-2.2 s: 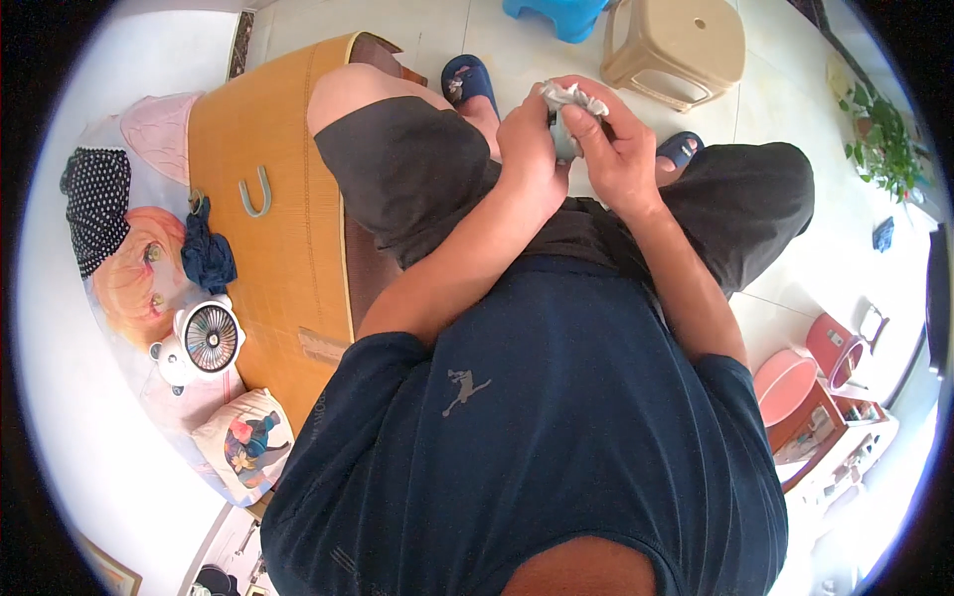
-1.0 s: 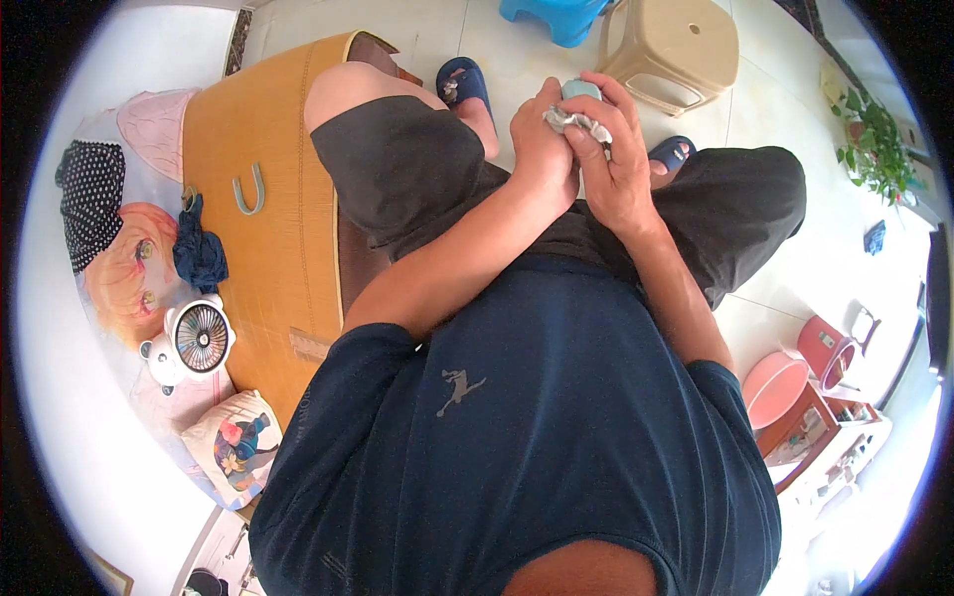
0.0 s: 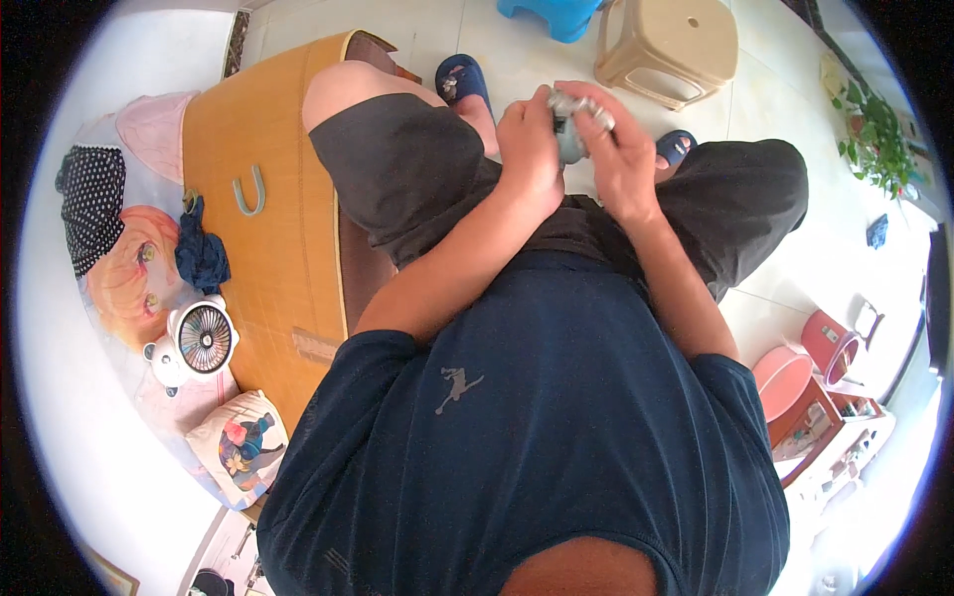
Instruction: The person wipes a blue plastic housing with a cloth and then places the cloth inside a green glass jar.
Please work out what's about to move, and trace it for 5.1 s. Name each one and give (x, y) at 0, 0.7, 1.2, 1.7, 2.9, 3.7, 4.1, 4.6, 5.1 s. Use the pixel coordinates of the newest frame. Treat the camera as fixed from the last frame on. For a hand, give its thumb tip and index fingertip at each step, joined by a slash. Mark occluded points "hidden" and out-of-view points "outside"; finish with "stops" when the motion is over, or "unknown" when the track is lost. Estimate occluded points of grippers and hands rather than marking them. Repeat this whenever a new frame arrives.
blue plastic bottle lid: (568, 131) (579, 133) (587, 127) (569, 133) (574, 138) (575, 147) (613, 137) (656, 136) (635, 107)
crumpled grey-white cloth: (581, 109) (620, 121) (642, 122) (626, 132) (616, 106) (622, 130) (649, 158) (687, 162) (670, 132)
left hand: (541, 90)/(555, 103) (558, 86)/(559, 90) (603, 137)/(583, 86) (596, 143)/(561, 69) (554, 97)/(568, 87) (559, 108)/(561, 81) (442, 54)/(494, 20) (387, 57)/(448, 49) (419, 113)/(329, 100)
right hand: (578, 115)/(566, 95) (632, 109)/(599, 93) (650, 118)/(626, 102) (620, 138)/(621, 123) (589, 105)/(604, 99) (602, 111)/(612, 115) (663, 128)/(661, 124) (697, 132)/(680, 113) (675, 98)/(654, 87)

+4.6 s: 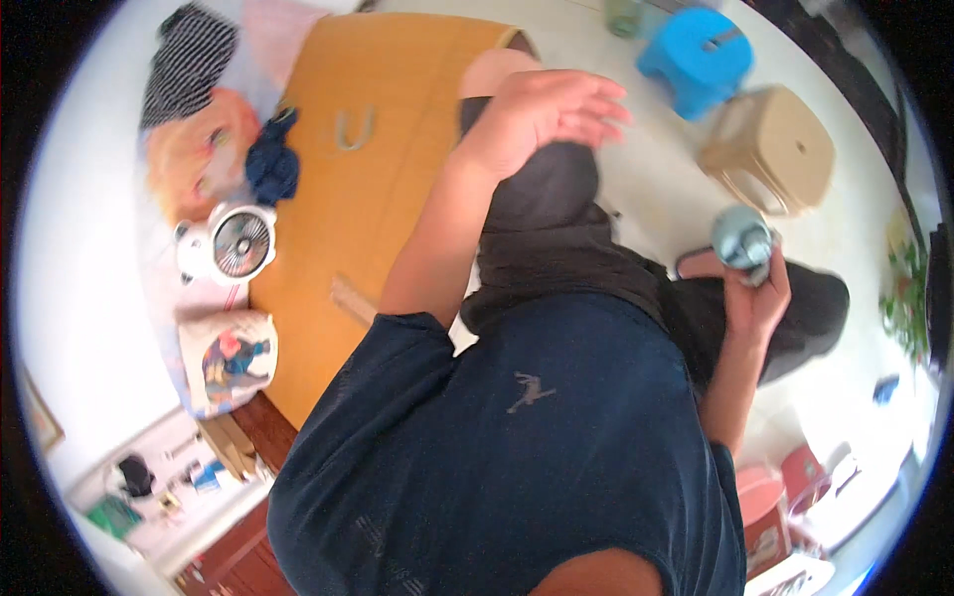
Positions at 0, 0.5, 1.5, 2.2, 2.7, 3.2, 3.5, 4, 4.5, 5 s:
blue plastic bottle lid: (741, 238) (731, 206) (726, 163) (714, 197) (703, 198) (697, 232) (688, 195) (678, 193) (686, 217) (687, 212)
crumpled grey-white cloth: (757, 271) (751, 239) (766, 212) (765, 223) (750, 190) (735, 184) (727, 180) (714, 219) (717, 216) (722, 217)
left hand: (579, 76)/(620, 93) (563, 132)/(485, 80) (744, 204)/(724, 142) (731, 249)/(728, 167) (721, 184)/(727, 172) (722, 228)/(725, 198) (709, 203)/(708, 181) (693, 165)/(703, 160) (695, 176)/(713, 193) (695, 169)/(708, 179)
right hand: (775, 249)/(768, 227) (766, 212)/(753, 195) (772, 196)/(773, 196) (797, 241)/(761, 167) (723, 270)/(735, 142) (719, 262)/(725, 159) (680, 231)/(707, 138) (723, 224)/(727, 170) (736, 198)/(710, 163) (734, 206)/(721, 168)

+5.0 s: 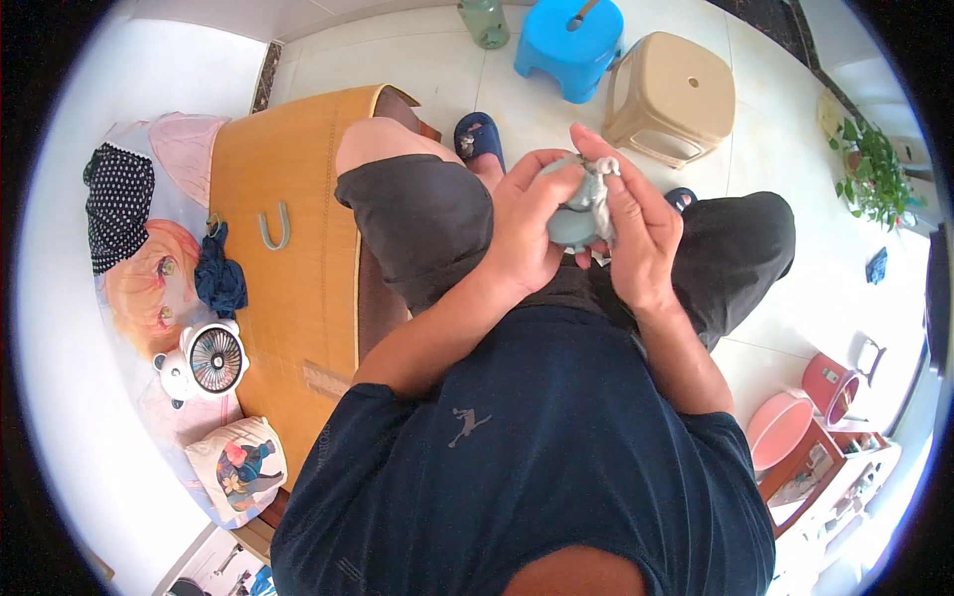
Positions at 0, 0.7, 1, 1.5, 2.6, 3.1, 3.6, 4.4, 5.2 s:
blue plastic bottle lid: (571, 203) (552, 191) (551, 185) (554, 165) (557, 168) (567, 160) (553, 152) (597, 166) (591, 171)
crumpled grey-white cloth: (601, 194) (589, 188) (583, 186) (588, 180) (599, 165) (652, 157) (654, 182) (644, 188) (664, 192)
left hand: (559, 160)/(583, 160) (501, 125)/(546, 147) (489, 131)/(534, 140) (507, 123)/(553, 129) (537, 120)/(561, 124) (527, 111)/(565, 112) (505, 109)/(553, 106) (622, 220)/(592, 121) (616, 218)/(568, 106)
right hand: (608, 178)/(583, 147) (599, 178)/(583, 145) (588, 185)/(583, 142) (579, 182)/(580, 130) (583, 167)/(582, 129) (671, 145)/(629, 117) (668, 177)/(628, 144) (654, 172)/(620, 148) (681, 184)/(647, 157)

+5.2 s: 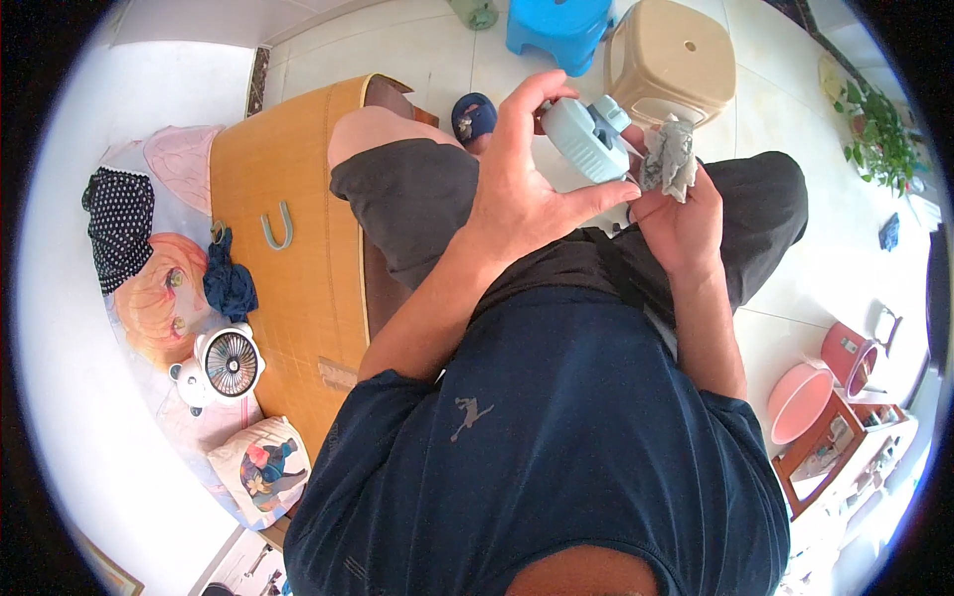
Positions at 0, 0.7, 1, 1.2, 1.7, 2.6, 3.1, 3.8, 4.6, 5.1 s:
blue plastic bottle lid: (587, 139) (598, 153) (604, 164) (618, 174) (610, 168) (582, 194) (576, 177) (595, 218) (478, 136) (306, 205)
crumpled grey-white cloth: (668, 158) (665, 160) (646, 161) (648, 148) (624, 146) (564, 211) (599, 182) (569, 202) (624, 119) (615, 132)
left hand: (619, 187)/(555, 73) (625, 190)/(586, 91) (628, 194)/(611, 96) (637, 208)/(627, 115) (630, 194)/(609, 121) (571, 126)/(602, 163) (554, 113)/(604, 148) (576, 136)/(625, 178) (426, 97)/(513, 83) (328, 183)/(293, 191)
right hand: (685, 148)/(647, 122) (682, 140)/(660, 119) (659, 143)/(635, 115) (657, 127)/(627, 118) (638, 126)/(621, 122) (589, 187)/(578, 168) (614, 185)/(608, 167) (624, 206)/(584, 182) (639, 135)/(626, 120) (635, 130)/(618, 136)

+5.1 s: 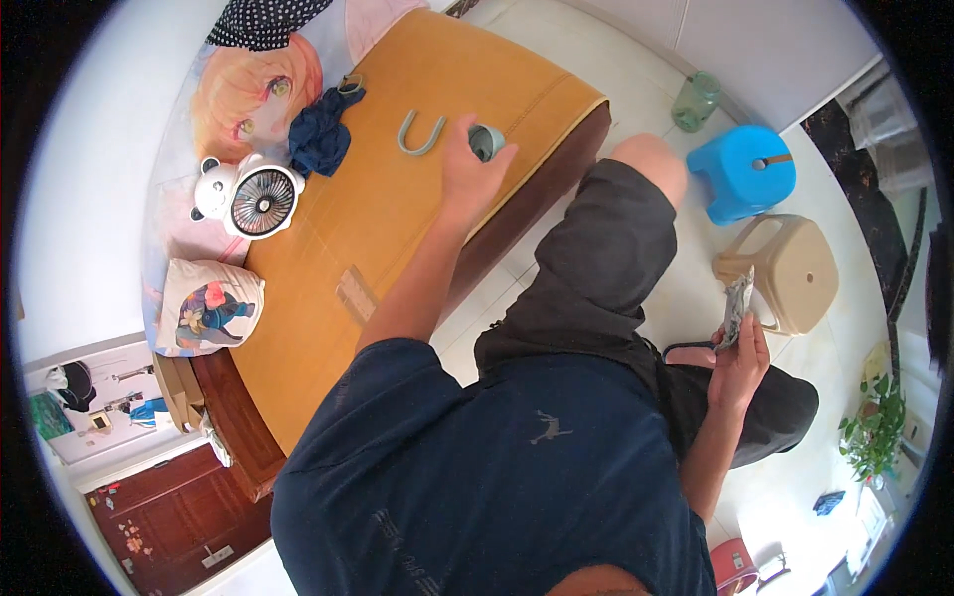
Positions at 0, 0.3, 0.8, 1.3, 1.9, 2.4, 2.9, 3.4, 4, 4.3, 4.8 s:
crumpled grey-white cloth: (736, 307) (724, 305) (717, 312) (718, 321) (691, 320) (700, 314) (789, 294) (732, 350) (743, 338) (753, 345) (757, 323)
green transparent jar: (696, 101) (696, 101) (696, 101) (696, 101) (696, 101) (698, 96) (768, 244) (710, 312) (710, 312) (707, 312) (714, 328)
left hand: (514, 144)/(474, 118) (498, 159)/(459, 122) (504, 143)/(465, 103) (693, 107)/(679, 54) (705, 109)/(697, 64) (694, 94)/(685, 63) (766, 234)/(776, 180) (721, 330)/(754, 281) (728, 334)/(742, 259) (736, 300)/(737, 259) (758, 317)/(752, 286)
right hand: (750, 318)/(734, 310) (737, 312)/(724, 306) (734, 317)/(722, 315) (728, 330)/(719, 325) (701, 330)/(693, 331) (710, 324)/(703, 324) (796, 316)/(789, 307) (740, 344)/(753, 331) (742, 349)/(753, 334) (754, 358)/(768, 338) (765, 326)/(767, 293)

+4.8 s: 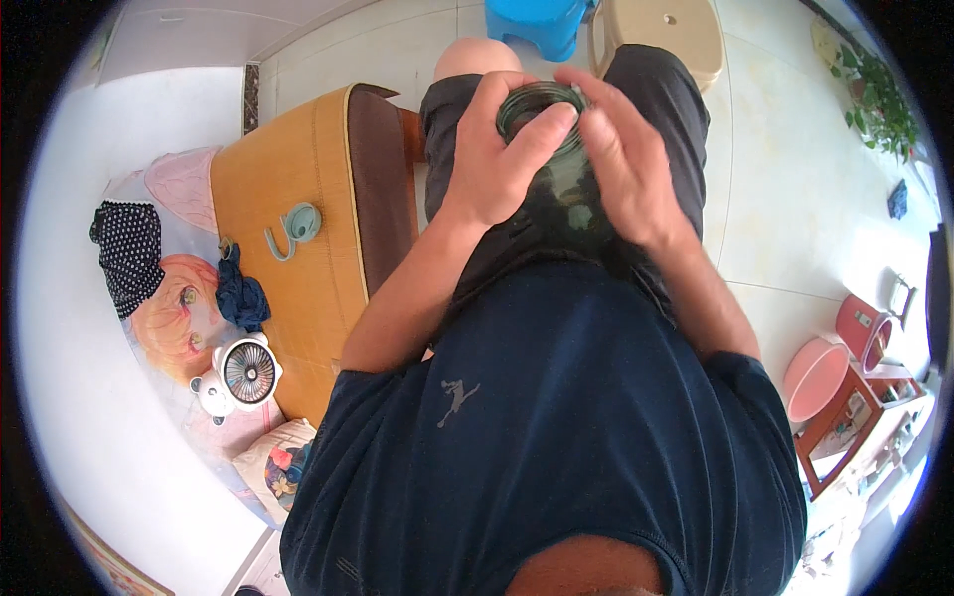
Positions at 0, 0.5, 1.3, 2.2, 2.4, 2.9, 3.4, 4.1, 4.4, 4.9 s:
crumpled grey-white cloth: (583, 119) (604, 136) hidden hidden hidden hidden hidden hidden hidden hidden
green transparent jar: (558, 167) (568, 171) (571, 168) (577, 168) (568, 164) (578, 145) (592, 129) (597, 169) (589, 148) (597, 161)
left hand: (566, 117)/(545, 96) (575, 132)/(554, 104) (549, 138)/(559, 114) (558, 140)/(579, 118) (544, 135)/(570, 107) (556, 108)/(569, 102) (618, 223)/(529, 99) (607, 236)/(561, 117) (617, 214)/(544, 118) (602, 228)/(555, 114)
right hand: (585, 116)/(569, 83) (561, 199)/(575, 95) (556, 226)/(607, 98) (584, 227)/(569, 116) (568, 222)/(565, 113) (551, 193)/(602, 96) (564, 181)/(632, 71) (593, 226)/(592, 102) (556, 198)/(613, 101) (584, 217)/(609, 96)

